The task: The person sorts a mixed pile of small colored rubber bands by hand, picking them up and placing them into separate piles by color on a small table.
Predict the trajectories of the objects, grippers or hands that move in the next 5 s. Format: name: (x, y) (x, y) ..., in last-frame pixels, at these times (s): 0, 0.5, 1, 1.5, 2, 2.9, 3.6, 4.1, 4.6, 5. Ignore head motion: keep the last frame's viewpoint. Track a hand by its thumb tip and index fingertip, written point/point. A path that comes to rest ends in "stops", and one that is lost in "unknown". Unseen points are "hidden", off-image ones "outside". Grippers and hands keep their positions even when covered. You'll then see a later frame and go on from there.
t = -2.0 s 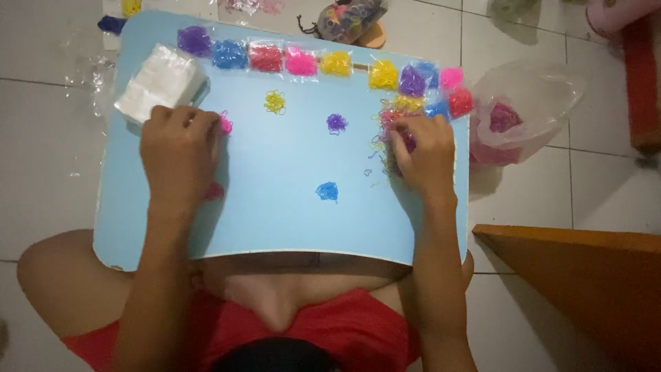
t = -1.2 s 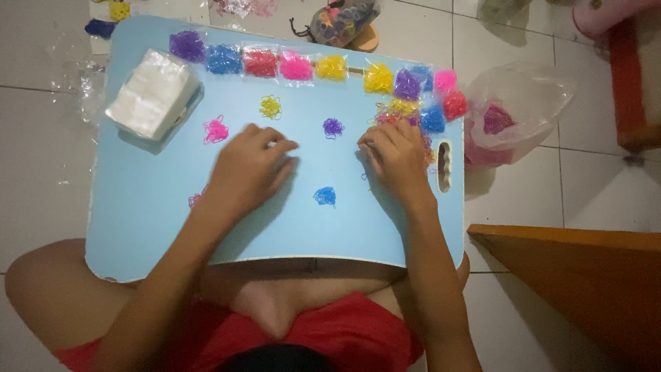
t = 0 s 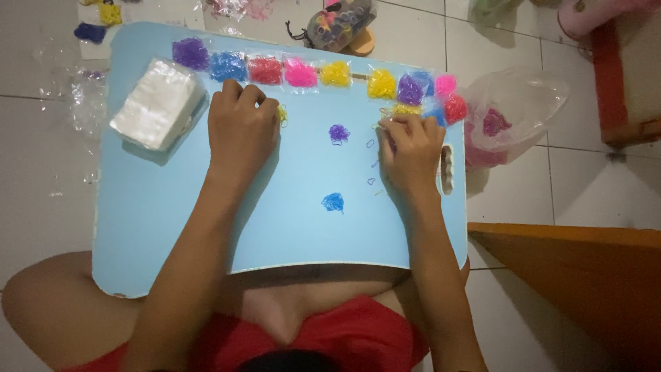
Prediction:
single blue rubber band: (371, 181) (371, 181) (371, 181) (371, 181) (371, 181) hidden hidden hidden hidden (351, 181)
left hand: (270, 112)/(272, 105) (304, 133)/(311, 126) (317, 145)/(322, 141) (325, 152)/(330, 145) (331, 154)/(337, 145) stops
right hand: (383, 131)/(381, 126) (379, 127)/(375, 125) (361, 135)/(358, 134) (364, 125)/(360, 121) (383, 158)/(386, 150) (387, 144)/(389, 141) (392, 176)/(393, 168) (397, 157)/(397, 153) (394, 155)/(397, 153) (355, 178)/(357, 177)

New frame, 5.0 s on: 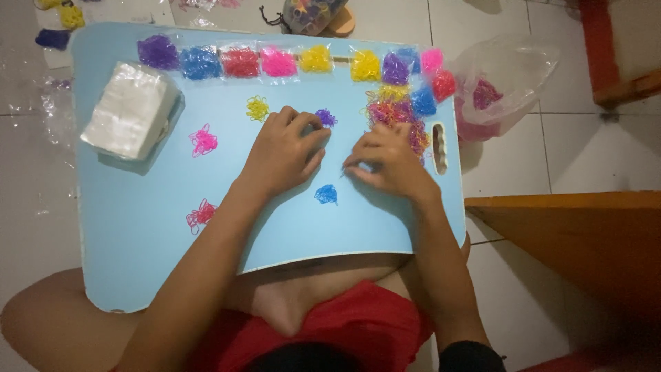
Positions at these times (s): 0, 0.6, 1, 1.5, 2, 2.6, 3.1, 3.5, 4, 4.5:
single red rubber band: hidden hidden hidden hidden hidden hidden hidden (336, 143) (212, 169) hidden
left hand: (323, 148)/(327, 135) (322, 147)/(326, 135) (320, 147)/(324, 134) (321, 148)/(327, 135) (321, 147)/(327, 135) (320, 147)/(325, 134) (324, 147)/(328, 130) (332, 138)/(327, 140) (201, 173)/(202, 167) (212, 212)/(218, 189)
right hand: (346, 167)/(349, 166) (322, 214)/(323, 181) (325, 199)/(319, 196) (402, 147)/(404, 140) (374, 128)/(378, 127) (372, 127)/(375, 125) (365, 126)/(367, 126) (339, 137)/(340, 136) (342, 133)/(344, 128) (339, 134)/(343, 130)

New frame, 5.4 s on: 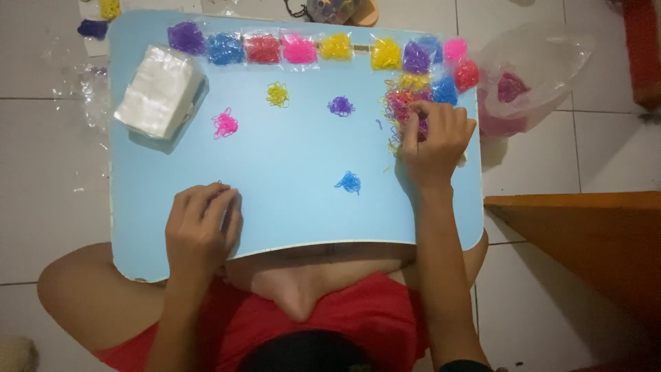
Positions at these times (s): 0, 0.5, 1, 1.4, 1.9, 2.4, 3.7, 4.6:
right hand: (414, 110)/(411, 108) (413, 112)/(408, 111) (391, 117)/(391, 118) (415, 116)/(413, 110) (436, 129)/(419, 117) (422, 134)/(413, 130) (431, 105)/(427, 104) (407, 115)/(404, 117)

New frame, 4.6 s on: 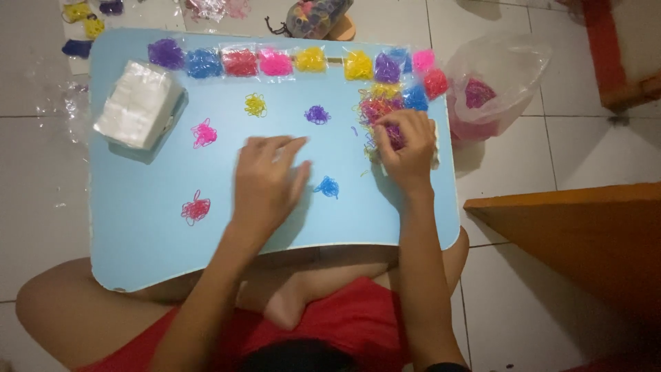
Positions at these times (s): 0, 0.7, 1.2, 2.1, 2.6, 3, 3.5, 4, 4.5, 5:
single yellow rubber band: hidden hidden hidden hidden hidden (358, 147) (328, 141) (315, 153) hidden hidden
left hand: (305, 159)/(304, 138) (316, 135)/(316, 132) (199, 126)/(193, 128) (300, 164)/(301, 151) (303, 166)/(308, 149) (302, 169)/(308, 151) (302, 166)/(306, 148) (309, 157)/(308, 152) (266, 121)/(268, 122) (281, 125)/(285, 118)
right hand: (378, 123)/(375, 125) (369, 128)/(365, 126) (381, 121)/(378, 120) (362, 148)/(365, 146) (370, 134)/(372, 132) (358, 145)/(359, 146) (330, 136)/(328, 138) (317, 147)/(317, 150) (322, 139)/(322, 137) (376, 119)/(371, 113)

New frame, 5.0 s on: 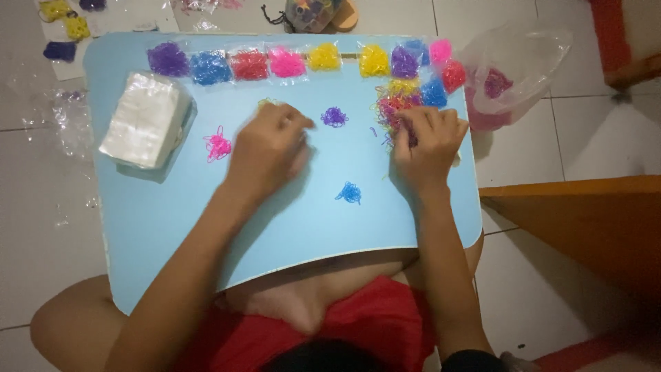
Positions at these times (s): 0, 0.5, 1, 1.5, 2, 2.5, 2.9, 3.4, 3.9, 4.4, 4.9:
single purple rubber band: (373, 131) (373, 131) (353, 126) (354, 128) (336, 112) hidden hidden hidden hidden hidden hidden
left hand: (302, 134)/(307, 127) (334, 173)/(331, 170) (335, 173)/(334, 170) (334, 172)/(333, 169) (332, 172)/(333, 170) (333, 173)/(332, 168) (333, 175)/(333, 169) (333, 175)/(334, 173) (334, 175)/(333, 173) (334, 176)/(332, 172) (362, 205)/(373, 196)
right hand: (399, 124)/(394, 118) (373, 131)/(375, 129) (360, 128)/(359, 125) (354, 122)/(356, 121) (337, 110)/(339, 110) (322, 122)/(319, 117) (327, 120)/(322, 120) (414, 98)/(409, 92) (390, 151)/(395, 135) (398, 142)/(390, 138) (440, 138)/(427, 135)

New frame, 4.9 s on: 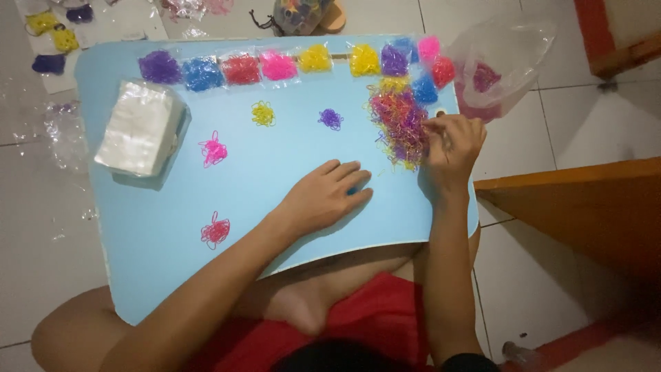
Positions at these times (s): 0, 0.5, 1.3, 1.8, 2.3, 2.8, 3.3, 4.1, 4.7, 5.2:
left hand: (356, 199)/(367, 190) (356, 188)/(357, 188) (356, 186)/(355, 186) (355, 185)/(355, 185) (354, 187)/(353, 186) (353, 188)/(354, 186) (353, 188)/(354, 186) (353, 189)/(357, 178) (349, 185)/(351, 177) (351, 187)/(352, 176)
right hand: (432, 128)/(419, 126) (400, 147)/(402, 142) (415, 133)/(410, 128) (411, 137)/(413, 129) (404, 136)/(408, 126) (412, 128)/(411, 123) (392, 130)/(390, 131) (384, 137)/(381, 137) (390, 130)/(389, 126) (380, 147)/(377, 146)

